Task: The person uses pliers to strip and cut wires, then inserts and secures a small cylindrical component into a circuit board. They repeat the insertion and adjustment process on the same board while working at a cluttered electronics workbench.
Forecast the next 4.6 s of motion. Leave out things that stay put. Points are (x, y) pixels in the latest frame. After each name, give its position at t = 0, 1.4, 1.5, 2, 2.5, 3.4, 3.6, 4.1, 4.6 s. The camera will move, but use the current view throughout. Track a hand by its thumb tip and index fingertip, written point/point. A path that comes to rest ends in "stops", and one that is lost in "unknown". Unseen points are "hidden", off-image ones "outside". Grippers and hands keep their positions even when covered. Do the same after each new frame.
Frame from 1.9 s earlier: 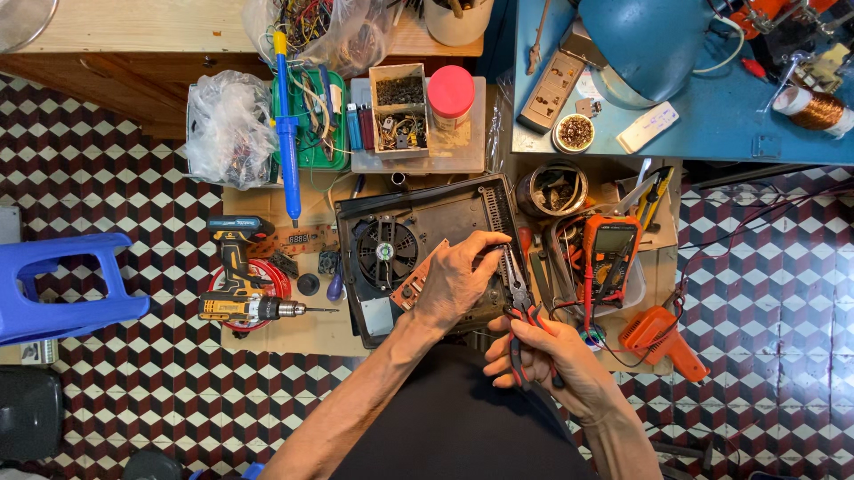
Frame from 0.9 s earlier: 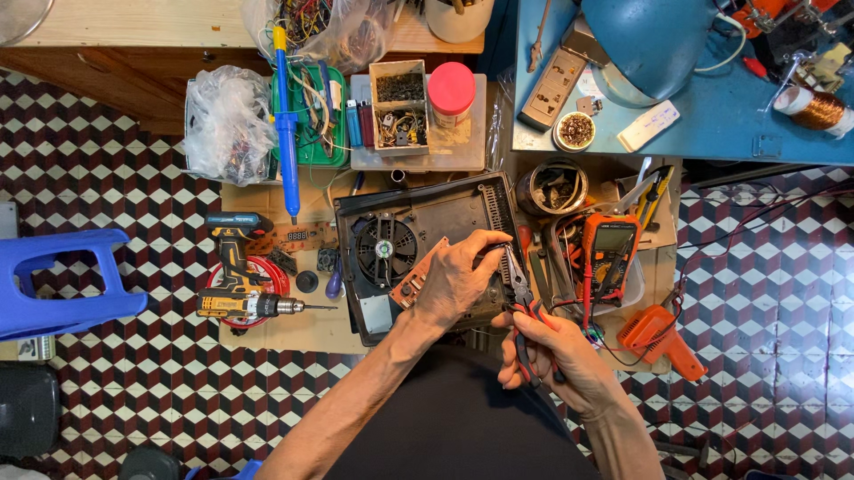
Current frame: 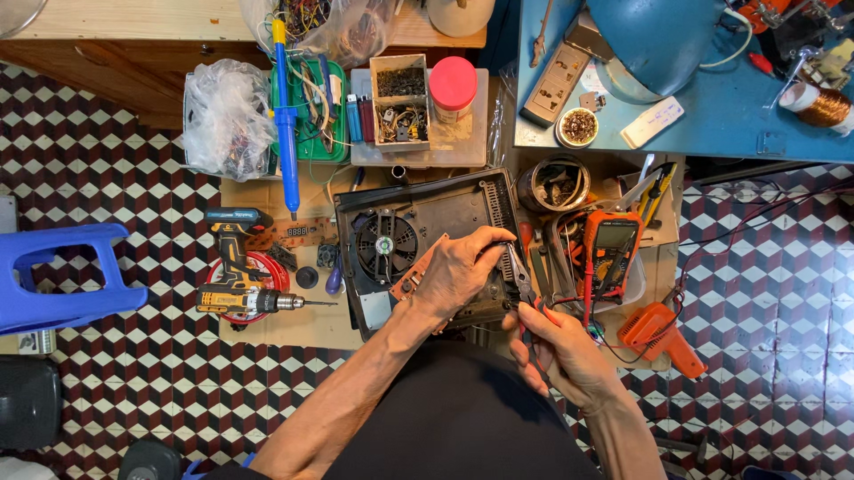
brown circuit board: (427, 277) (441, 281) (442, 281) (456, 282) (469, 336) (475, 354) stops
small dark component with wire leads: (507, 241) (513, 271) (516, 272) (537, 257) (538, 270) (525, 322) (528, 317) stops
left hand: (502, 250)/(510, 236) (444, 241)/(439, 249) (442, 247)/(444, 245) (456, 242)/(461, 243) (506, 288)/(496, 305) (506, 312)/(511, 309) (504, 309)/(508, 310) (502, 307)/(505, 311) (502, 308)/(501, 314)
right hand: (527, 303)/(506, 323) (523, 281)/(519, 269) (526, 281)/(519, 268) (553, 267)/(541, 255) (558, 279)/(545, 264) (542, 336)/(534, 323) (541, 327)/(536, 313) (541, 321)/(537, 311) (534, 318)/(528, 310)

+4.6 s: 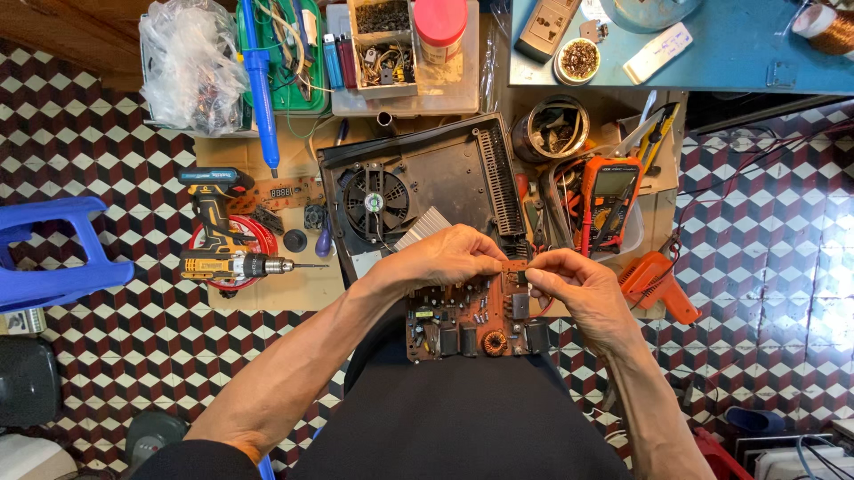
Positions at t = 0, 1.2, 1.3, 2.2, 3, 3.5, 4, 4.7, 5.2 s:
small dark component with wire leads: (526, 271) (511, 277) (510, 278) (509, 279) (514, 266) (508, 272) stops
right hand: (535, 275)/(529, 267) (520, 288)/(512, 270) (518, 290)/(512, 270) (514, 290)/(508, 272) (551, 271)/(538, 236) (518, 289)/(513, 261) (515, 285)/(508, 266) stops

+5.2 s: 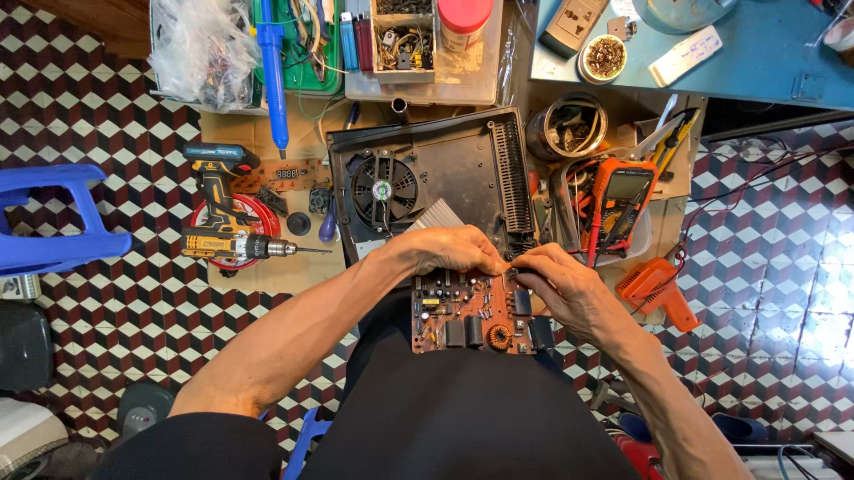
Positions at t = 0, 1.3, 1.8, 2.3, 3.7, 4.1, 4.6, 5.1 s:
red and black needle-nose pliers: hidden hidden hidden hidden (571, 266) (571, 266) (546, 248) (606, 250)
brown circuit board: (475, 307) (406, 239) stops
small dark component with wire leads: (512, 271) (560, 210) (594, 189) (593, 197) (576, 216) (549, 204) (539, 185) (553, 173)
left hand: (502, 270)/(500, 281) (481, 205)/(484, 192) (577, 204)/(582, 189) (586, 197)/(585, 196) (567, 202)/(581, 196) (546, 196)/(550, 182) (540, 195)/(540, 172) (549, 179)/(558, 162)
right hand: (522, 284)/(514, 266) (571, 225)/(568, 203) (596, 211)/(596, 186) (601, 217)/(597, 198) (596, 225)/(577, 212) (588, 235)/(577, 228) (529, 254)/(544, 243) (605, 265)/(609, 245)

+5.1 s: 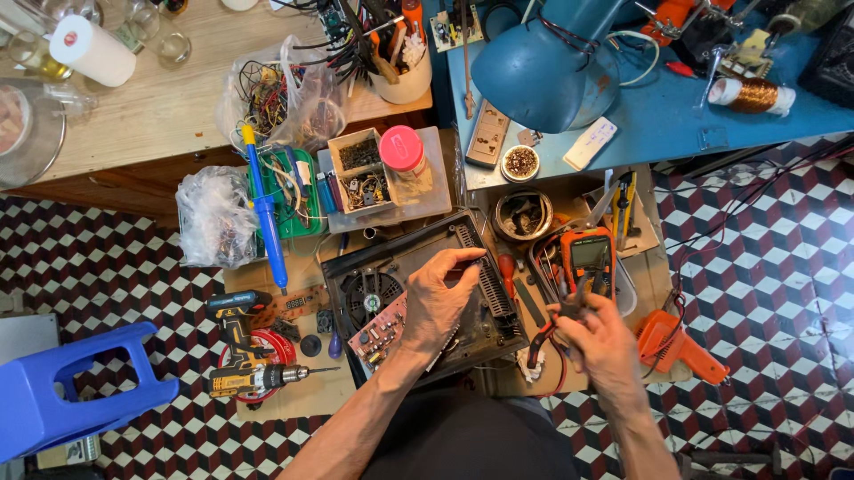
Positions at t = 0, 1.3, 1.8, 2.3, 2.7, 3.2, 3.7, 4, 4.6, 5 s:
red and black needle-nose pliers: (566, 311) (505, 321) (508, 323) (514, 325) stops
small dark component with wire leads: (479, 260) (480, 266) (481, 267) (481, 272) (482, 278) (484, 278) (485, 277) (488, 278) (480, 269) (484, 270)
left hand: (476, 266)/(481, 250) (476, 273)/(482, 259) (477, 274)/(483, 262) (473, 279)/(484, 265) (474, 287)/(485, 274) (478, 286)/(485, 273) (480, 285)/(487, 270) (484, 288)/(489, 272) (478, 276)/(482, 265) (480, 280)/(485, 268)
right hand: (571, 325)/(574, 305) (498, 326)/(495, 347) (506, 325)/(491, 342) (514, 328)/(505, 351) (515, 329)/(520, 357) (515, 330)/(501, 347) (519, 329)/(506, 352) (523, 328)/(509, 353) (509, 334)/(496, 345) (512, 325)/(498, 343)

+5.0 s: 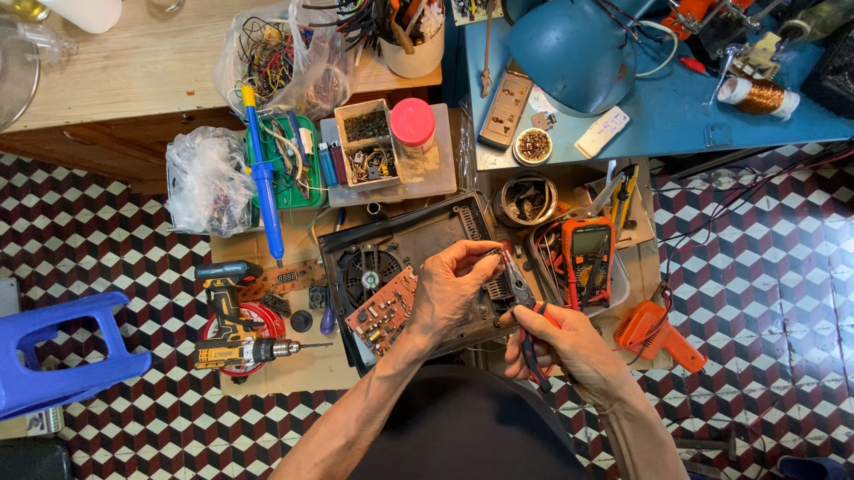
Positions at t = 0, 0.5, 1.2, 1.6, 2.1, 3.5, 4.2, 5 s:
small dark component with wire leads: (498, 251) (496, 255) (483, 270) (488, 265) (486, 266) (490, 270) stops
left hand: (494, 260)/(499, 249) (493, 263)/(498, 251) (480, 276)/(489, 269) (486, 271)/(487, 264) (483, 274)/(486, 267) (486, 278)/(493, 270) stops
right hand: (525, 306)/(506, 324) (523, 311)/(508, 329) (534, 314)/(531, 344) (525, 316)/(509, 337) (526, 320)/(513, 341) (532, 323)/(518, 344) stops

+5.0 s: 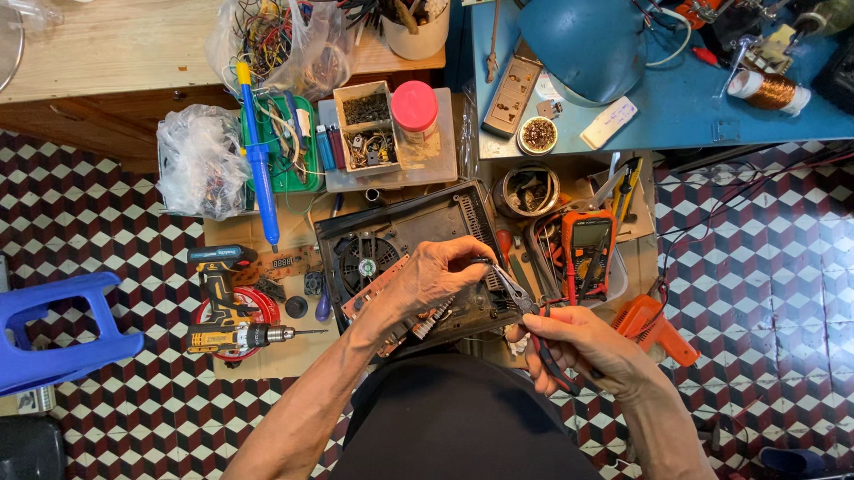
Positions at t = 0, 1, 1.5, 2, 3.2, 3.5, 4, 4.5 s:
red and black needle-nose pliers: (530, 311) (522, 296) (523, 303) (518, 300) (517, 297) (522, 299) stops
small dark component with wire leads: (490, 263) (497, 252) (497, 244) (496, 246) (494, 246) (496, 249) (498, 250) (489, 247)
left hand: (485, 271)/(492, 264) (493, 261)/(497, 250) (493, 254)/(499, 237) (492, 256)/(498, 236) (492, 257)/(498, 237) (489, 259)/(497, 240) (495, 260)/(503, 242) (484, 257)/(484, 244)
right hand: (534, 317)/(517, 338) (525, 301)/(512, 324) (523, 308)/(500, 321) (520, 307)/(501, 325) (517, 305)/(498, 322) (518, 304)/(505, 328) (517, 305)/(505, 330) (531, 306)/(513, 318)

